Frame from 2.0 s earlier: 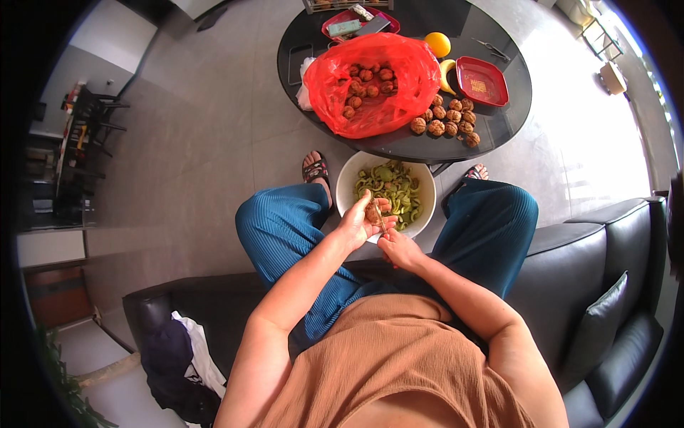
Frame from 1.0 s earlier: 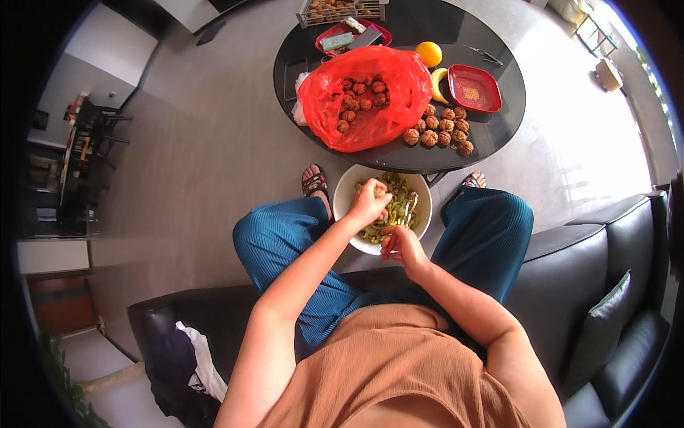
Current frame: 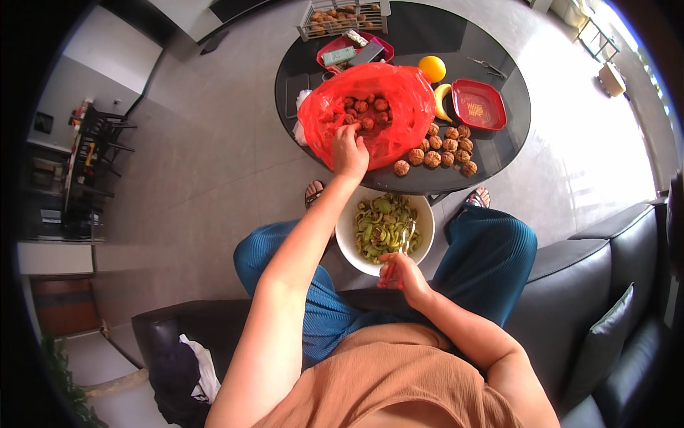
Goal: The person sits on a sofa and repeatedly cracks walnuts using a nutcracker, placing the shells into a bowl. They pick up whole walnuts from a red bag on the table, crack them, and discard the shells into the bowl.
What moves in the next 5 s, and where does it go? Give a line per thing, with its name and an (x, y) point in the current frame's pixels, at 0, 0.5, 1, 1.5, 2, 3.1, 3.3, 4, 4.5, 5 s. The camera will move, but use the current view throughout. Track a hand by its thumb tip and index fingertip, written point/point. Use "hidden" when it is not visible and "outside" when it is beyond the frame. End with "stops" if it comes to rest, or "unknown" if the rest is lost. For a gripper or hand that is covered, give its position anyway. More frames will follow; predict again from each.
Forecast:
metal nutcracker with red handles: (404, 248) (404, 249) (394, 244) (383, 254) (383, 253) (375, 260) stops
brown walnut: hidden hidden (369, 214) (372, 237) (373, 235) (368, 245) stops
left hand: (358, 138)/(358, 126) (358, 134)/(357, 117) (372, 221)/(368, 206) (375, 243)/(368, 230) (376, 241)/(368, 226) (346, 216)/(375, 243) (347, 216)/(375, 240) (350, 217)/(377, 237) stops
right hand: (393, 255)/(380, 261) (394, 256)/(383, 260) (387, 259)/(375, 258) (379, 268)/(370, 270) (379, 268)/(371, 275) (372, 274)/(376, 287) (373, 276)/(379, 288) (370, 272)/(375, 286) (372, 274)/(380, 286) (367, 274)/(372, 287)

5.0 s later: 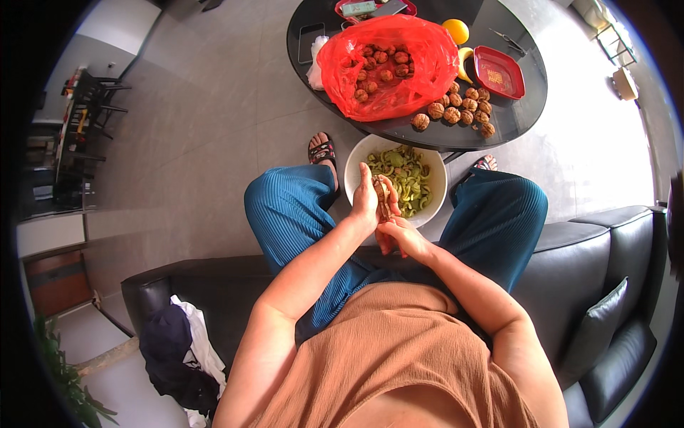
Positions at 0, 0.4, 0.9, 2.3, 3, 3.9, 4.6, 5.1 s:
metal nutcracker with red handles: (386, 212) (385, 212) (388, 213) (403, 203) (399, 205) (385, 213) (388, 216) (382, 217)
left hand: (360, 162)/(387, 185) (359, 163)/(387, 187) (361, 164)/(389, 187) (398, 189)/(390, 179) (387, 171)/(386, 175) (359, 160)/(385, 185) (360, 162)/(385, 184) (368, 174)/(385, 185)
right hand: (379, 226)/(382, 241) (381, 227)/(389, 243) (382, 227)/(385, 232) (395, 217)/(397, 228) (394, 219)/(398, 232) (380, 228)/(383, 239) (383, 228)/(391, 241) (381, 226)/(376, 245)

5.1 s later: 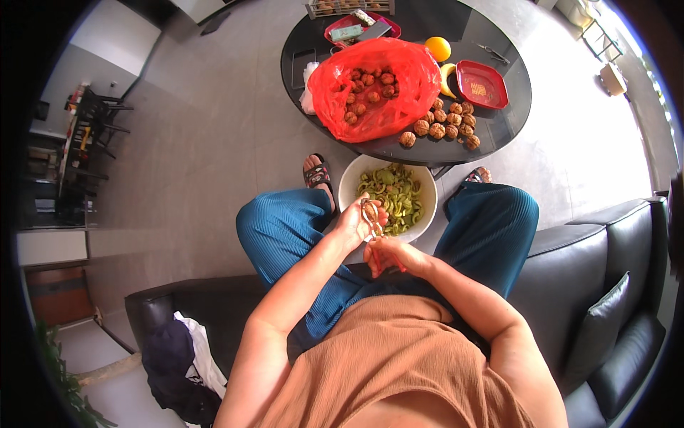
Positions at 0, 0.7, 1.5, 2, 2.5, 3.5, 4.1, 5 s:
metal nutcracker with red handles: (375, 232) (396, 219) (397, 222) (396, 217) (389, 221) (388, 221) (378, 232) (377, 232)
brown walnut: (370, 212) (399, 132) stops
brown walnut: hidden hidden hidden (374, 147) (375, 200) (381, 204) (371, 212) (372, 210)
left hand: (362, 193)/(378, 203) (406, 143)/(400, 122) (373, 90)/(371, 77) (370, 139)/(375, 138) (368, 199)/(372, 194) (370, 193)/(376, 198) (351, 179)/(377, 206) (351, 180)/(377, 204)
right hand: (373, 240)/(370, 258) (388, 233)/(382, 243) (388, 236)/(382, 246) (386, 231)/(381, 239) (382, 234)/(379, 242) (382, 235)/(385, 248) (374, 246)/(382, 259) (372, 244)/(378, 256)

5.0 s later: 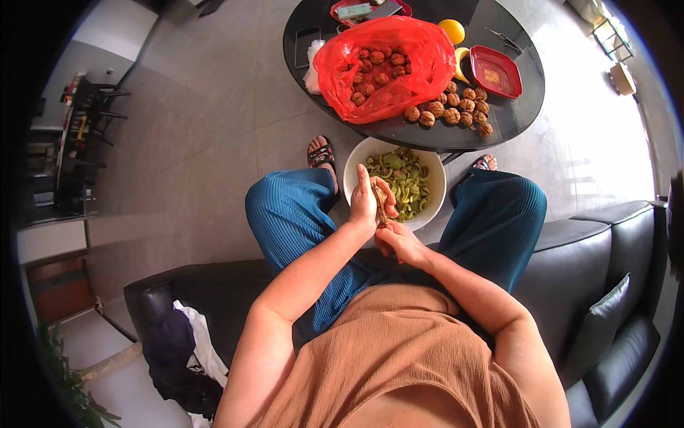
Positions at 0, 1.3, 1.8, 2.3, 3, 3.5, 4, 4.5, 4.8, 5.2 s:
metal nutcracker with red handles: (383, 219) (383, 218) (408, 204) (416, 203) (415, 207) (409, 202) (393, 212) stops
brown walnut: (378, 197) (381, 196) (386, 179) (396, 157) (411, 123) stops
brown walnut: hidden hidden hidden hidden hidden (389, 155) (382, 193) stops
left hand: (357, 164)/(384, 190) (359, 169)/(387, 184) (394, 174)/(391, 171) (421, 131)/(416, 119) (377, 75)/(377, 56) (389, 158)/(388, 143) (387, 201)/(381, 185) stops
right hand: (378, 233)/(384, 244) (377, 233)/(377, 242) (394, 216)/(389, 220) (403, 218)/(397, 222) (403, 222)/(397, 227) (397, 218)/(394, 223) (388, 225)/(388, 230) (390, 225)/(390, 237) (387, 224)/(387, 235) (387, 227)/(382, 234)

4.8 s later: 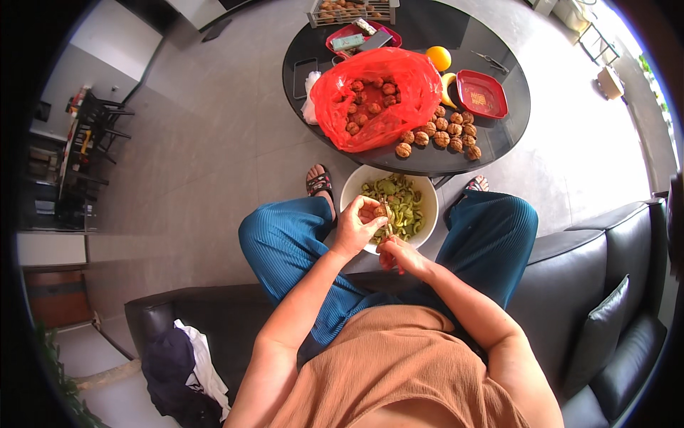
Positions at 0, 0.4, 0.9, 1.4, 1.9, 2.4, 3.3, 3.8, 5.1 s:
metal nutcracker with red handles: (388, 232) (389, 233) (384, 235) (377, 240) (377, 239) (377, 238) (380, 240) (376, 243) (370, 111)
left hand: (386, 219)/(379, 207) (383, 220)/(375, 210) (356, 190)/(379, 206) (351, 189)/(377, 217) (350, 188)/(377, 214) (349, 187)/(377, 212) (351, 187)/(381, 206) (351, 190)/(380, 206) (370, 184)/(396, 200)
right hand: (382, 246)/(382, 257) (382, 249)/(378, 256) (380, 253)/(374, 257) (377, 258)/(381, 269) (374, 259)/(374, 265) (373, 259)/(374, 263) (377, 254)/(377, 264) (374, 258)/(372, 271) (392, 161)/(395, 154)

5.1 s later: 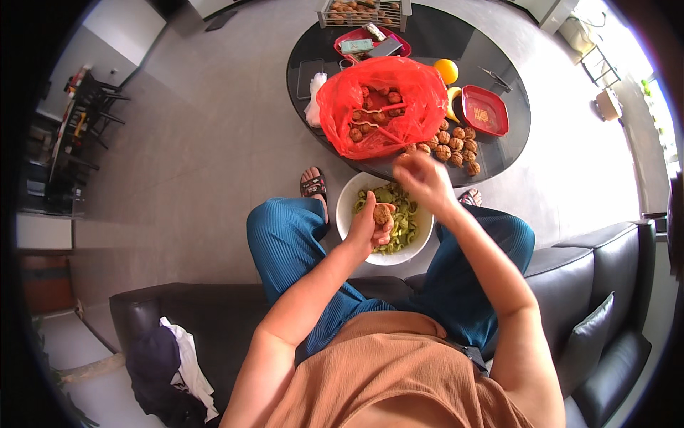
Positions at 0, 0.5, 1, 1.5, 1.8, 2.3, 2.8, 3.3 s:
brown walnut: (382, 214) (389, 236) (395, 215) (387, 215) (386, 214) (386, 215) (384, 215) (373, 216)
left hand: (369, 192)/(394, 210) (373, 220)/(392, 237) (387, 212)/(395, 216) (382, 209)/(386, 219) (379, 210)/(384, 218) (374, 205)/(385, 214) (369, 204)/(383, 215) (363, 198)/(378, 225)
right hand: (395, 172)/(398, 164) (394, 241)/(389, 228) (402, 215)/(390, 206) (394, 212)/(380, 207) (394, 215)/(380, 205) (402, 212)/(381, 205) (402, 208)/(381, 205) (393, 209)/(382, 205)

